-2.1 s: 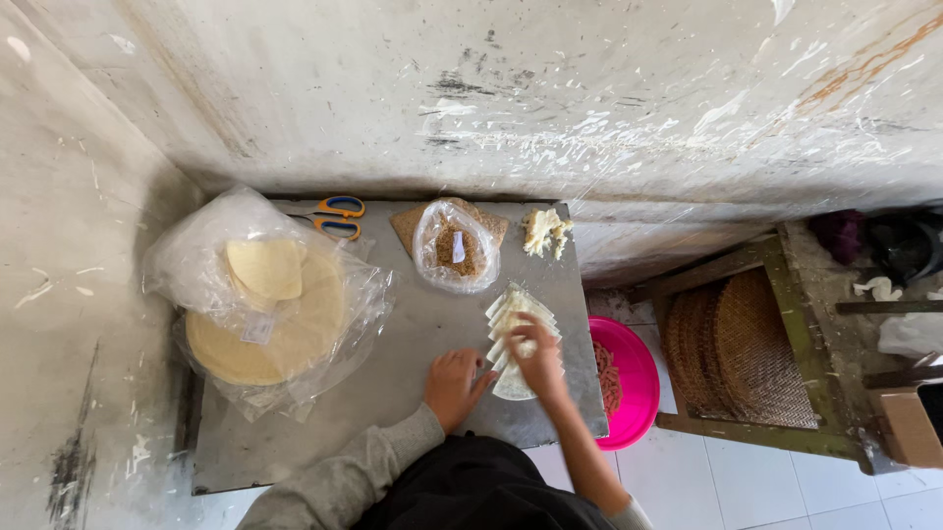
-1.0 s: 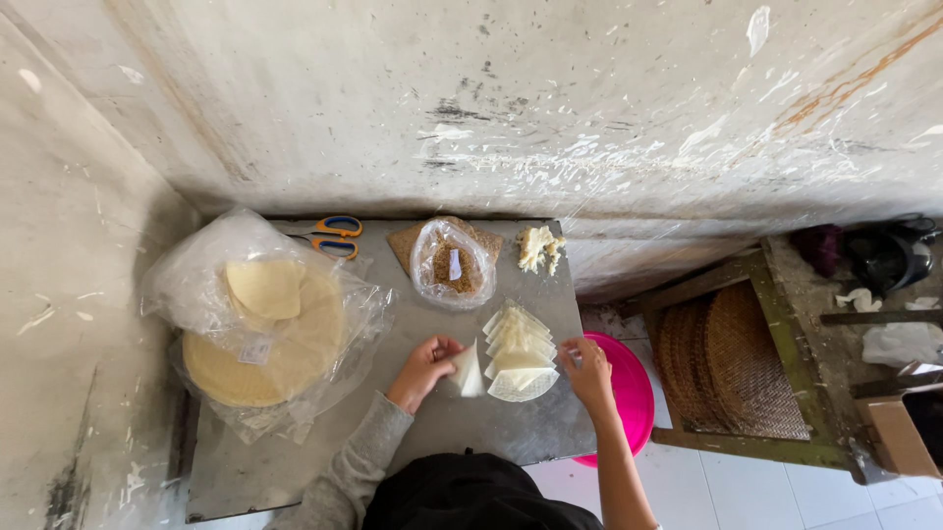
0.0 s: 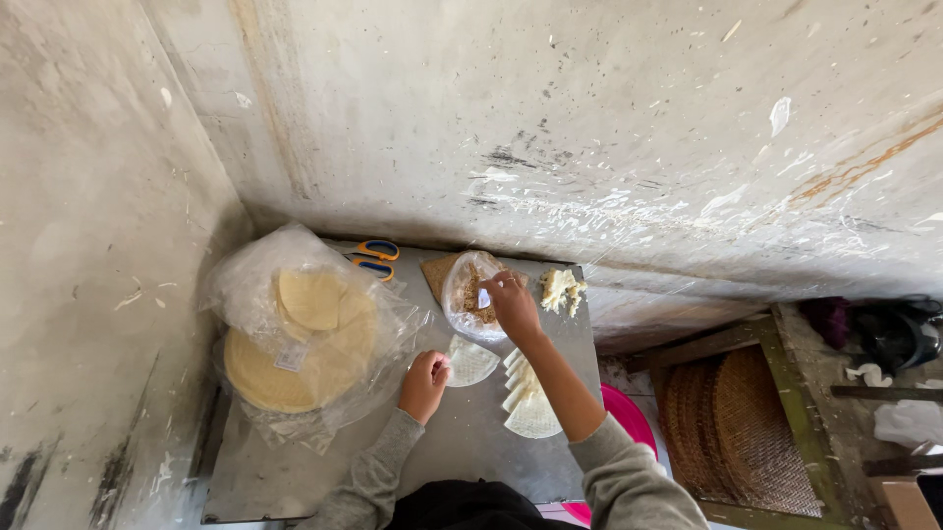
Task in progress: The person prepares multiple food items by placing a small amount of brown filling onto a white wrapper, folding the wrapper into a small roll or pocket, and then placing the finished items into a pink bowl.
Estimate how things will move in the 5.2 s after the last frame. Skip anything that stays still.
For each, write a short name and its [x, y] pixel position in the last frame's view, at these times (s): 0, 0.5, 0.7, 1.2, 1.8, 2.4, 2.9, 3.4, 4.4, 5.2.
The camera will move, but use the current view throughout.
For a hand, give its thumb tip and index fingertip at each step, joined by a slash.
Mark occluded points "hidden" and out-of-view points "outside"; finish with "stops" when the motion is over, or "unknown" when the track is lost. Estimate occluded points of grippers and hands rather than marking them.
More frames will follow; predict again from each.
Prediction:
small clear plastic spoon: [483, 297] [483, 293] [486, 295] [486, 286] [475, 357] [477, 345] [487, 304] [495, 299] stops
left hand: [447, 369]/[444, 361] [448, 370]/[444, 362] [448, 371]/[445, 363] [446, 366]/[440, 350] [450, 376]/[439, 352] [442, 380]/[435, 355] [460, 388]/[443, 367] [456, 393]/[449, 371] [444, 373]/[450, 366] [457, 363]/[444, 364]
right hand: [492, 294]/[482, 286] [495, 292]/[495, 290] [500, 289]/[498, 292] [493, 290]/[492, 284] [486, 364]/[477, 359] [496, 358]/[491, 354] [492, 306]/[490, 299] [478, 365]/[485, 352] [472, 389]/[462, 355] [461, 354]/[469, 344]

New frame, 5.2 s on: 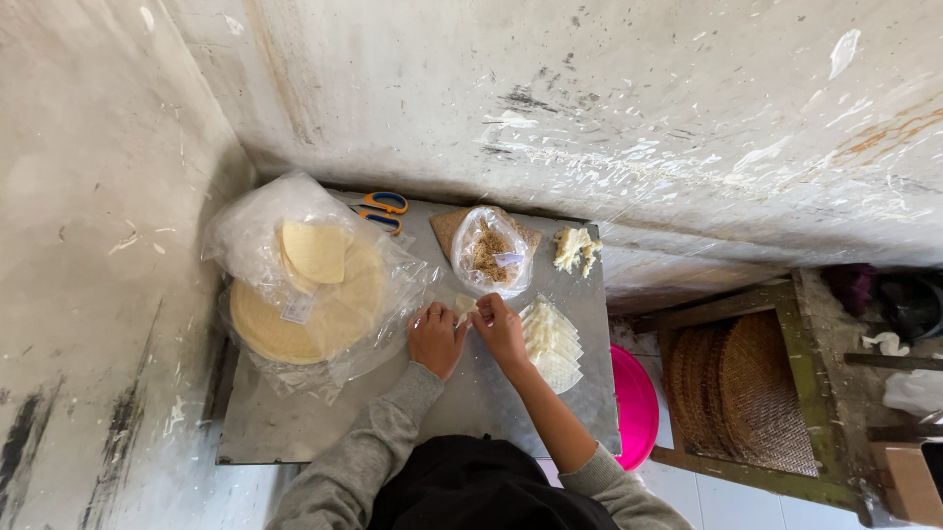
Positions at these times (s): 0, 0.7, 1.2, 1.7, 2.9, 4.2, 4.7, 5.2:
small clear plastic spoon: [507, 259] [507, 259] [507, 259] [507, 259] [507, 259] [497, 265] [504, 276] [480, 325]
white wedge-shaped wrapper: [464, 312] [470, 312] [470, 313] [477, 373] [659, 405] hidden hidden hidden
white wedge-shaped wrapper: [557, 375] [557, 375] [557, 375] [557, 375] [557, 375] [484, 332] [476, 323] [476, 323]
left hand: [467, 323]/[453, 323] [462, 321]/[461, 317] [460, 320]/[462, 318] [478, 377]/[469, 372] [534, 381]/[517, 366] [454, 331]/[468, 295] [455, 328]/[447, 302] [456, 330]/[451, 305]
right hand: [471, 314]/[480, 304] [479, 319]/[477, 313] [479, 321]/[476, 314] [487, 376]/[487, 372] [661, 400]/[669, 407] [499, 269]/[499, 265] [511, 286]/[513, 282] [503, 334]/[498, 330]

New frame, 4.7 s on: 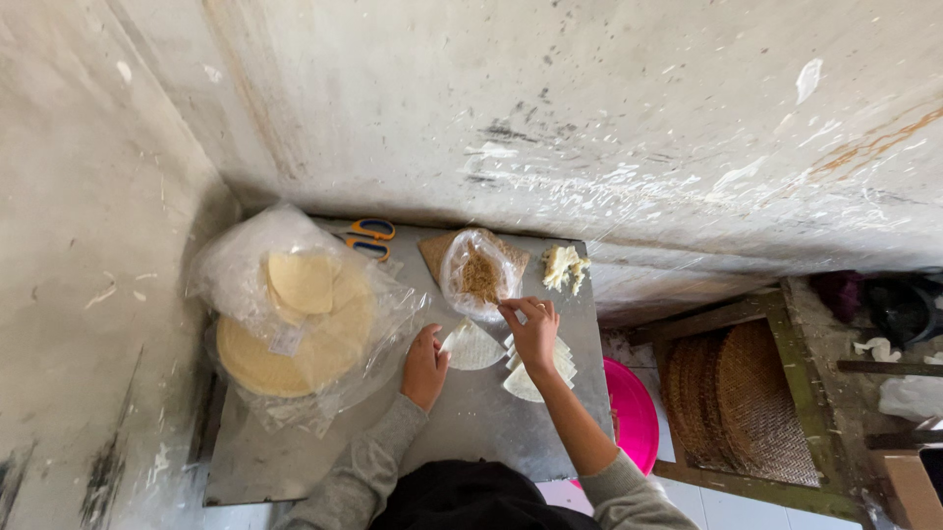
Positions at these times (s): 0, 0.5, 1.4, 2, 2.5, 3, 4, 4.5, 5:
small clear plastic spoon: [494, 302] [471, 351] [483, 288] stops
white wedge-shaped wrapper: [471, 347] [471, 347] [473, 348] [469, 348] [470, 346] [468, 342] [468, 341] [468, 372] [469, 388]
left hand: [446, 354]/[438, 328] [447, 357]/[442, 332] [463, 376]/[459, 345] [463, 376]/[461, 344] [461, 350]/[457, 347] [463, 350]/[454, 346] [461, 346]/[460, 343] [471, 379]/[461, 373] [458, 378]/[446, 363]
right hand: [501, 311]/[502, 306] [495, 359]/[489, 356] [492, 352]/[500, 342] [478, 352]/[479, 337] [470, 385]/[477, 338] [472, 350]/[480, 333] [475, 348]/[475, 342] [481, 378]/[480, 376] [492, 417]/[480, 385]

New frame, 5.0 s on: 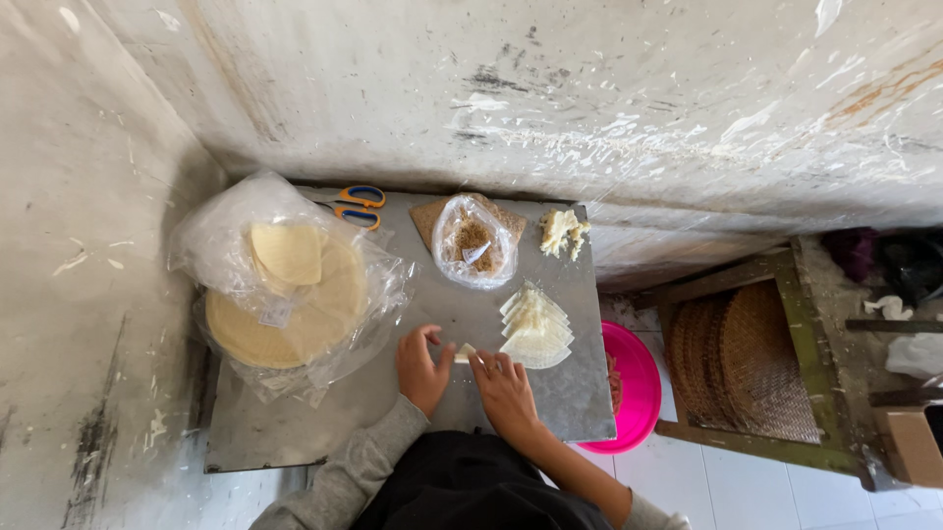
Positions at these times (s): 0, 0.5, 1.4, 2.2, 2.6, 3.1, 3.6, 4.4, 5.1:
small clear plastic spoon: [474, 253] [474, 253] [474, 253] [490, 253] [492, 249] [491, 248] [488, 247] [490, 262] [459, 324]
white wedge-shaped wrapper: [539, 352] [539, 352] [498, 350] [454, 352] [466, 349] [477, 358] [454, 335] [456, 318] [452, 324]
fanned stack of white wrappers: [535, 327] [535, 327] [517, 329] [495, 324] [506, 327] stops
left hand: [452, 346]/[439, 331] [461, 347]/[452, 334] [468, 339]/[462, 336] [496, 356]/[504, 342] [501, 371]/[525, 352] [466, 330]/[450, 315] [426, 329]/[424, 328] [430, 313]/[450, 286] [434, 327]/[422, 320]
right hand: [487, 383]/[475, 352] [476, 352]/[478, 326] [524, 286]/[524, 277] [499, 255]/[500, 251] [501, 250]/[499, 246] [495, 247]/[495, 245] [486, 248]/[490, 245] [495, 265]/[499, 258] [477, 332]/[475, 332]

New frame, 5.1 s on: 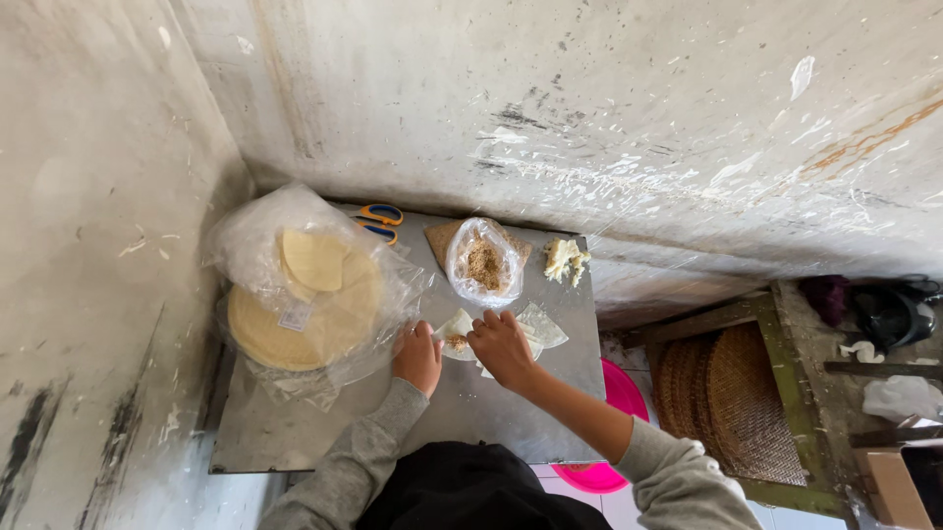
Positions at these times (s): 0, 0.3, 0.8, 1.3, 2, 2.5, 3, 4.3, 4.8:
small clear plastic spoon: [466, 337] [481, 331] [503, 264] [490, 267] stops
left hand: [440, 340]/[429, 333] [438, 339]/[432, 333] [455, 357]/[449, 334] [449, 362]/[457, 339] [452, 356]/[457, 343] [453, 343]/[435, 324] [442, 347]/[436, 321] [452, 338]/[451, 333] [458, 333]/[450, 329]
right hand: [484, 346]/[481, 345] [502, 347]/[498, 346] [503, 271]/[510, 255] [490, 349]/[503, 343] [494, 347]/[505, 335] [493, 346]/[501, 344] [484, 342]/[491, 338] [473, 360]/[472, 330] [467, 329]/[472, 324]

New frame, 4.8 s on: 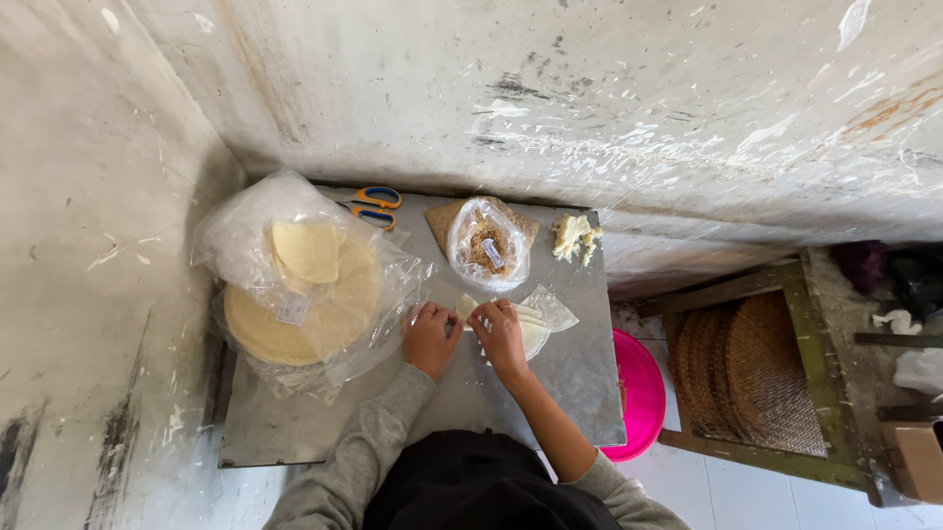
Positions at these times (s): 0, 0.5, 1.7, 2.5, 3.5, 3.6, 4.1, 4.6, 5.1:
white wedge-shaped wrapper: [464, 317] [468, 313] [463, 369] [464, 357] hidden hidden hidden hidden hidden
fanned stack of white wrappers: [526, 327] [526, 327] [526, 327] [526, 327] [516, 337] [514, 337] [468, 351] [474, 354] [467, 327]
left hand: [461, 323]/[453, 320] [462, 322]/[458, 321] [457, 372]/[453, 372] [453, 349]/[445, 333] [504, 357]/[494, 348] [500, 356]/[491, 350] [436, 350]/[438, 338] [455, 342]/[462, 331] [453, 333]/[443, 297]
right hand: [471, 320]/[476, 315] [476, 325]/[474, 320] [475, 374]/[477, 368] [463, 364]/[460, 335] [501, 268]/[507, 259] [503, 263]/[507, 255] [514, 265]/[515, 256] [494, 262]/[495, 255] [508, 260]/[512, 252]

